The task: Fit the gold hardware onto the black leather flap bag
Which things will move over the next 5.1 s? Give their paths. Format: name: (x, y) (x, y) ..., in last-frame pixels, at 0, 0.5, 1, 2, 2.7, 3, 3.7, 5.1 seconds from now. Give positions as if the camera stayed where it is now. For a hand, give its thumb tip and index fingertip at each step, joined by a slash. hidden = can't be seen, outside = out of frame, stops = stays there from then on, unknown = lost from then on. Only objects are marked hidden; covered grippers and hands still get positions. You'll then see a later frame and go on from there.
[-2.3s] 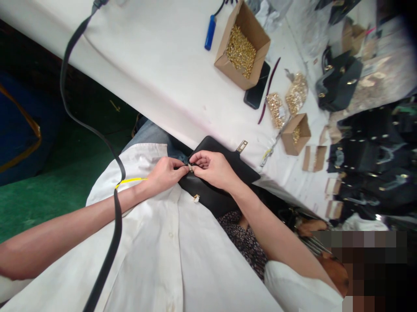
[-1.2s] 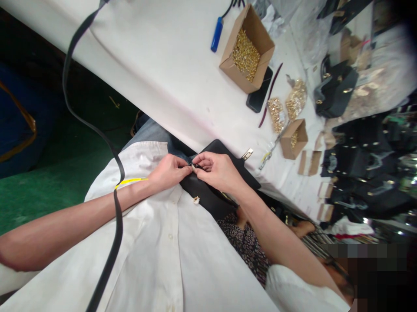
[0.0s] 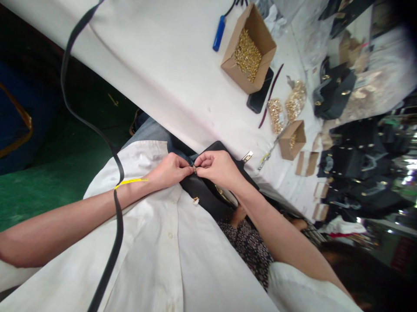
black leather flap bag: (219, 184) (220, 185) (219, 185) (220, 184) (221, 181) (227, 181) (233, 182) (233, 191)
left hand: (195, 169)/(183, 177) (197, 170)/(185, 179) (198, 169)/(186, 178) (195, 167)/(185, 175) (201, 166)/(191, 177) (211, 186)/(196, 157) unknown
right hand: (200, 172)/(196, 168) (199, 171)/(196, 164) (200, 171)/(197, 165) (198, 170)/(196, 162) (199, 165)/(194, 165) (204, 158)/(201, 159) (216, 155)/(213, 158) (212, 163)/(210, 165)

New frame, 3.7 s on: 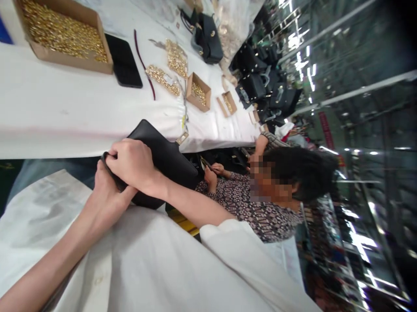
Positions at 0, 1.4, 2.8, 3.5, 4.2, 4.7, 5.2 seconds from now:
black leather flap bag: (153, 165) (156, 173) (151, 183) (150, 181) (148, 184) stops
right hand: (109, 155)/(112, 158) (116, 163)/(115, 167) (125, 191)/(115, 172) (125, 187)/(115, 178) (119, 184)/(115, 179) (121, 185)/(117, 180) (122, 185)/(118, 181)

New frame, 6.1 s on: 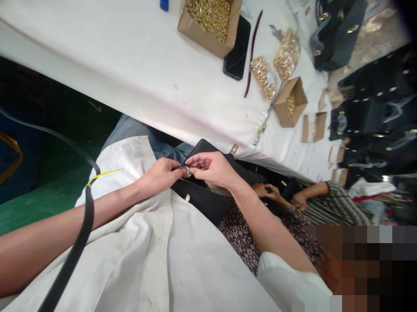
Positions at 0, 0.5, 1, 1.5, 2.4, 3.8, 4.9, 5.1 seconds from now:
black leather flap bag: (212, 182) (213, 179) (213, 170) (218, 164) (222, 163) (220, 164) stops
left hand: (188, 170)/(179, 180) (189, 173)/(185, 181) (184, 176)/(185, 182) (189, 177)/(193, 175) (196, 178)/(201, 173) stops
right hand: (189, 173)/(186, 166) (192, 178)/(187, 168) (194, 176)/(189, 169) (205, 163)/(200, 161) (213, 170)/(218, 168) (209, 174)/(203, 175) (207, 175)/(203, 176) (204, 184)/(203, 169)

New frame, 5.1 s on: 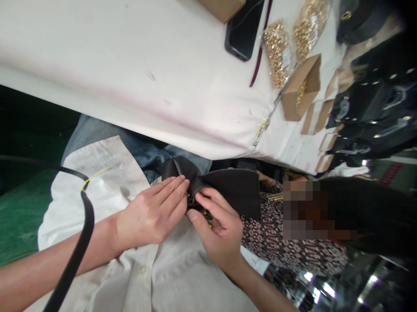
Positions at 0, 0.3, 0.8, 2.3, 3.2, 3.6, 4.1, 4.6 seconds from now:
left hand: (182, 209)/(188, 197) (180, 207)/(186, 198) (178, 207)/(185, 196) (170, 186)/(179, 186) (176, 186)/(183, 187) (170, 195)/(180, 189) (162, 189)/(171, 185) (164, 187)/(174, 183)
right hand: (194, 211)/(193, 196) (199, 208)/(188, 196) (188, 208)/(185, 195) (191, 196)/(184, 178) (187, 190)/(185, 184) (188, 191)/(180, 188) (183, 187)/(174, 183) (183, 188)/(170, 182)

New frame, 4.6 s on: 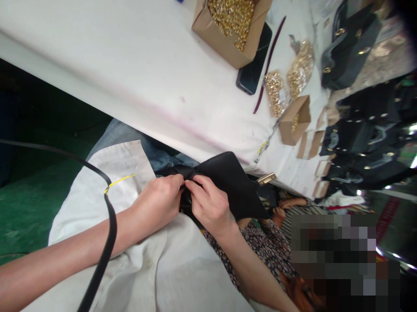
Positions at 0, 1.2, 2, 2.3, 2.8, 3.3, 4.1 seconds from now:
black leather flap bag: (218, 188) (217, 193) (219, 190) (221, 190) (232, 195) (233, 212) (217, 205)
left hand: (177, 188)/(186, 187) (171, 186)/(181, 164) (191, 199)/(192, 176) (199, 209)/(200, 173) (211, 207)/(214, 178) (196, 190)/(203, 189) (195, 184)/(193, 185)
right hand: (195, 191)/(185, 184) (187, 191)/(177, 183) (194, 186)/(187, 173) (195, 178)/(191, 169) (205, 180)/(200, 170) (203, 188)/(198, 176) (194, 192)/(192, 174)

